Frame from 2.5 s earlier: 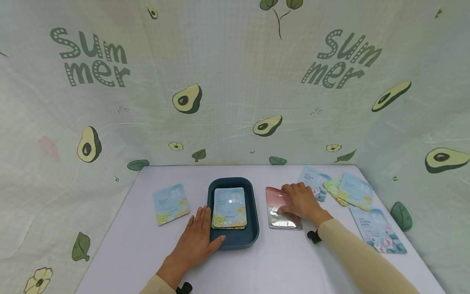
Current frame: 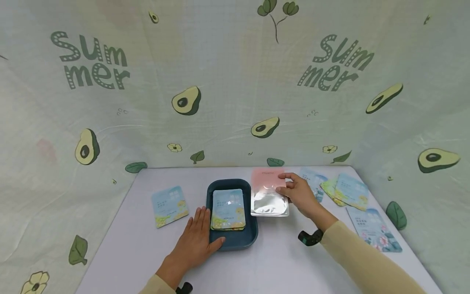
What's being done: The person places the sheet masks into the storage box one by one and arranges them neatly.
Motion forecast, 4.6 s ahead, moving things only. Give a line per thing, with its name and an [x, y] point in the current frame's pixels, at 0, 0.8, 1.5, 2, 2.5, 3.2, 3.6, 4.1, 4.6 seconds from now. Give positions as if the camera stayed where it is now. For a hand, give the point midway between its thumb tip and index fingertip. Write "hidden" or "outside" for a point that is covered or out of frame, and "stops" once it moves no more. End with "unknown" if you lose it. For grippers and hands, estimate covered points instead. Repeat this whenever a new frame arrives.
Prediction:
pink and silver sheet mask packet: [269, 193] [230, 203] [227, 207] stops
blue sheet mask packet with pink flowers: [373, 229] [373, 229] [373, 229] [373, 229] [373, 229] [367, 227] [328, 227] [280, 214] [277, 212]
right hand: [279, 184] [238, 194] [236, 197] [254, 191] [316, 200] [365, 237] [323, 244] [277, 231] [276, 203]

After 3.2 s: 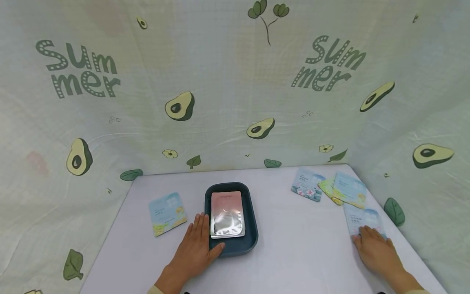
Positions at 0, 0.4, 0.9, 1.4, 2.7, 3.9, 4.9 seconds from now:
blue sheet mask packet with pink flowers: [366, 225] [326, 227] [279, 217] [275, 215] [279, 205] [270, 211] [272, 188]
right hand: [364, 235] [322, 245] [276, 234] [274, 205] [285, 196] [275, 205] [280, 178]

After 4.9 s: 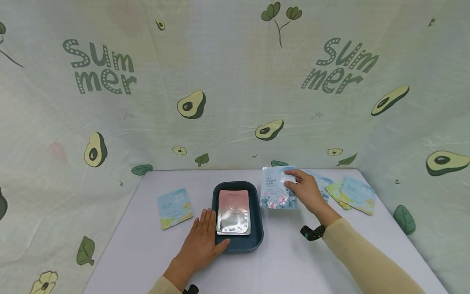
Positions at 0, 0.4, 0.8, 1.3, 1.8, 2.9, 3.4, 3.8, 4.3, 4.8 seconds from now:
blue sheet mask packet with pink flowers: [278, 188] [249, 198] [233, 205] [233, 208] [233, 210] stops
blue and yellow sheet mask packet: [358, 195] [358, 195] [358, 195] [358, 195] [358, 195] [360, 194] [342, 191] [310, 195] [284, 206] [283, 204]
green and yellow sheet mask packet: [337, 193] [337, 193] [337, 193] [337, 193] [337, 193] [337, 193] [361, 195] [350, 194] stops
right hand: [287, 179] [255, 188] [239, 196] [241, 199] [242, 198] [338, 193] [330, 199] [301, 208] [277, 220] [284, 198]

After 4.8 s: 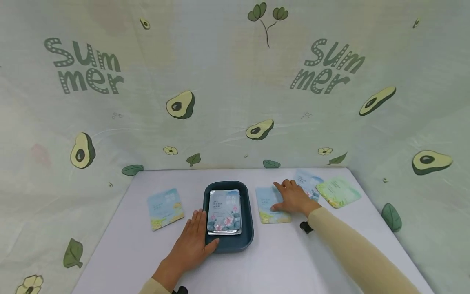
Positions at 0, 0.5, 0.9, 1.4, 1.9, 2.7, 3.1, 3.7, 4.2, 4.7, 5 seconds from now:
blue and yellow sheet mask packet: [272, 204] [273, 206] [273, 207] [272, 205] [271, 205] [269, 206] [269, 206] [264, 209] [272, 192] [236, 198] [225, 202]
right hand: [274, 198] [273, 200] [272, 202] [272, 203] [274, 196] [277, 195] [275, 199] [271, 202] [279, 183] [243, 187] [232, 193]

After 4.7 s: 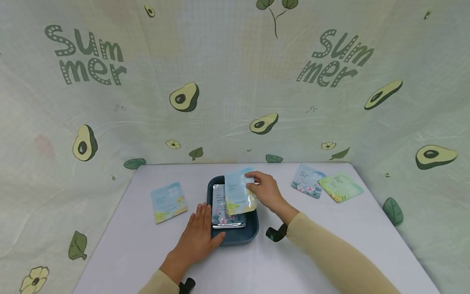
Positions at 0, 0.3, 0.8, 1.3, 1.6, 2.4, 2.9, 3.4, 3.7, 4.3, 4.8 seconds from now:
blue and yellow sheet mask packet: [240, 192] [229, 197] [227, 202] [231, 207] stops
blue sheet mask packet with pink flowers: [308, 181] [308, 181] [308, 181] [308, 181] [308, 181] [304, 183] [288, 198] [286, 202] stops
right hand: [247, 181] [236, 187] [235, 192] [252, 181] [281, 180] [293, 199] [280, 222] [291, 197] stops

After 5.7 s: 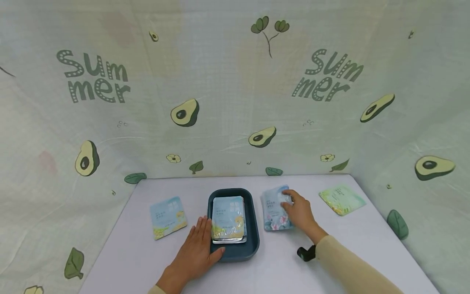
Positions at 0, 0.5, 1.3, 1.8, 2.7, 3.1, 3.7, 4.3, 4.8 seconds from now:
blue sheet mask packet with pink flowers: [278, 208] [278, 205] [259, 199] [234, 211] [228, 216] stops
green and yellow sheet mask packet: [342, 200] [342, 200] [342, 200] [342, 200] [342, 200] [342, 200] [342, 200] [343, 200] [321, 196]
right hand: [285, 200] [287, 197] [267, 190] [241, 202] [235, 208] [236, 210] [267, 194] [333, 204] [311, 205]

